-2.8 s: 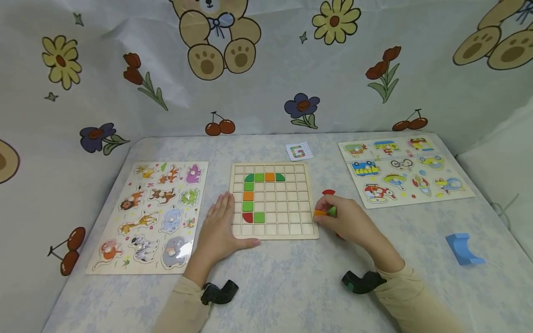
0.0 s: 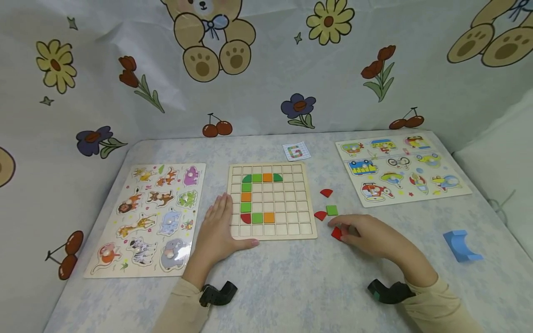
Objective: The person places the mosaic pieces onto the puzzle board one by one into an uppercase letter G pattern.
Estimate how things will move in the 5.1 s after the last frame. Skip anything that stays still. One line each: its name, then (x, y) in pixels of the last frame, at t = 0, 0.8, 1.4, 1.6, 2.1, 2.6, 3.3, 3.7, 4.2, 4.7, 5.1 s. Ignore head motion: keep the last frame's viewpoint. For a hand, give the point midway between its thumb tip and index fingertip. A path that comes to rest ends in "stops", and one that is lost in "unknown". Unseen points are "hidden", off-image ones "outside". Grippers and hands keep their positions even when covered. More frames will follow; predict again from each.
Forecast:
red quarter-circle mosaic tile: (337, 234) (315, 225) (281, 215) stops
green square mosaic tile: (331, 210) (331, 210) (331, 210) (331, 210) (331, 210) (331, 210) (332, 211) (333, 212) (326, 201) (288, 203) (279, 205)
right hand: (339, 235) (317, 228) (283, 218) (281, 218) (281, 221) (281, 221) (312, 216) (338, 215) (328, 203) (291, 204) (282, 206)

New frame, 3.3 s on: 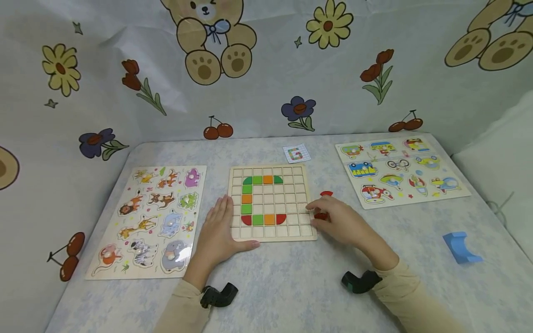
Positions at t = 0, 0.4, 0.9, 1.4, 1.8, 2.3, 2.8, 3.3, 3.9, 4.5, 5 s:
green square mosaic tile: (333, 213) (333, 213) (326, 203) (288, 204) (280, 207) stops
red quarter-circle mosaic tile: (326, 194) (326, 194) (326, 194) (326, 194) (326, 194) (326, 194) (326, 194) (328, 195) (313, 192) (280, 196) (278, 197)
right hand: (312, 217) (338, 217) (328, 204) (291, 205) (283, 208) (283, 212) (318, 195) (329, 199) (315, 194) (281, 198) (282, 200)

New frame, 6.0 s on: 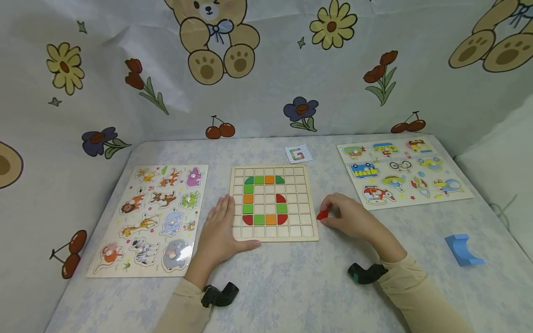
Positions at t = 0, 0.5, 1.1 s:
red quarter-circle mosaic tile: (322, 215) (302, 200) (273, 196)
right hand: (326, 218) (305, 201) (274, 199)

